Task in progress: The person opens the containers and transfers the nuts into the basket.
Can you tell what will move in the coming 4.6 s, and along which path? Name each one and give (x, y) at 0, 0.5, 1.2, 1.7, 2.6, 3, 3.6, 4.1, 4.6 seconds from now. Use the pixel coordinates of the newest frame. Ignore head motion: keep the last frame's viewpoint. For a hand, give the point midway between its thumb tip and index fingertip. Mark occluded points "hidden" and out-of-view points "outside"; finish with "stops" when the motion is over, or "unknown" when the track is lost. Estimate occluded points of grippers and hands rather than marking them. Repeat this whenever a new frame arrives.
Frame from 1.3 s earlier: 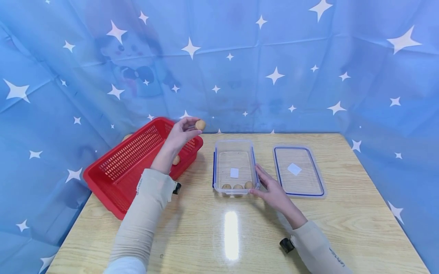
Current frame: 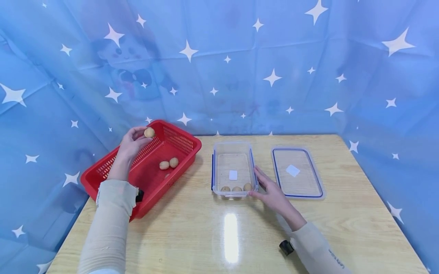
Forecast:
walnut: (149, 132) (154, 154) (157, 169) (157, 169) (157, 176) stops
left hand: (155, 132) (159, 153) (163, 169) (163, 167) (174, 132) (198, 129) (240, 159) (254, 184) (253, 188)

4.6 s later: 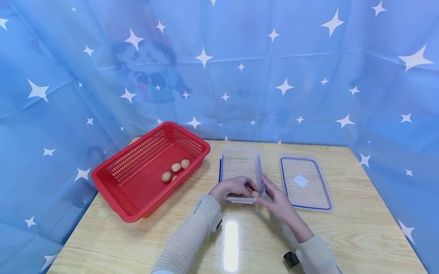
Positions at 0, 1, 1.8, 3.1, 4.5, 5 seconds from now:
walnut: (254, 194) (255, 190) (250, 161) (167, 139) (167, 165) (165, 166)
left hand: (261, 195) (261, 190) (256, 160) (171, 138) (171, 165) (167, 154)

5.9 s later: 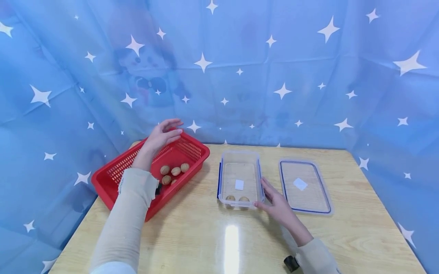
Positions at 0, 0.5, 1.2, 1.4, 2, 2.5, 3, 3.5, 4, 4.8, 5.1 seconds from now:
walnut: (244, 201) (244, 201) (255, 197) (255, 197) (252, 180) (237, 151) (205, 127) (173, 128) (157, 148) (159, 165) (159, 167)
left hand: (186, 125) (232, 144) (261, 198) (261, 196) (258, 180) (245, 150) (211, 126) (176, 125) (162, 146) (164, 164) (160, 157)

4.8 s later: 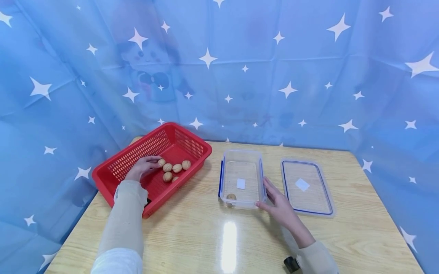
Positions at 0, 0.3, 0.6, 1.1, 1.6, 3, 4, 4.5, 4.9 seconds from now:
walnut: (231, 198) (231, 198) (231, 198) (231, 198) (231, 198) hidden (257, 196) (255, 187) (251, 175)
left hand: (165, 161) (162, 154) (161, 138) (186, 114) (222, 129) (255, 196) (262, 197) (260, 187) (255, 173)

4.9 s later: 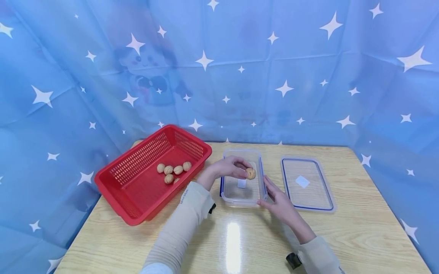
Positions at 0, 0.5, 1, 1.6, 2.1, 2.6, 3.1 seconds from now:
walnut: (250, 174) (240, 154) (218, 136) (189, 132) (169, 140) (160, 150) hidden
left hand: (255, 172) (245, 153) (223, 135) (192, 130) (172, 138) (163, 149) unknown

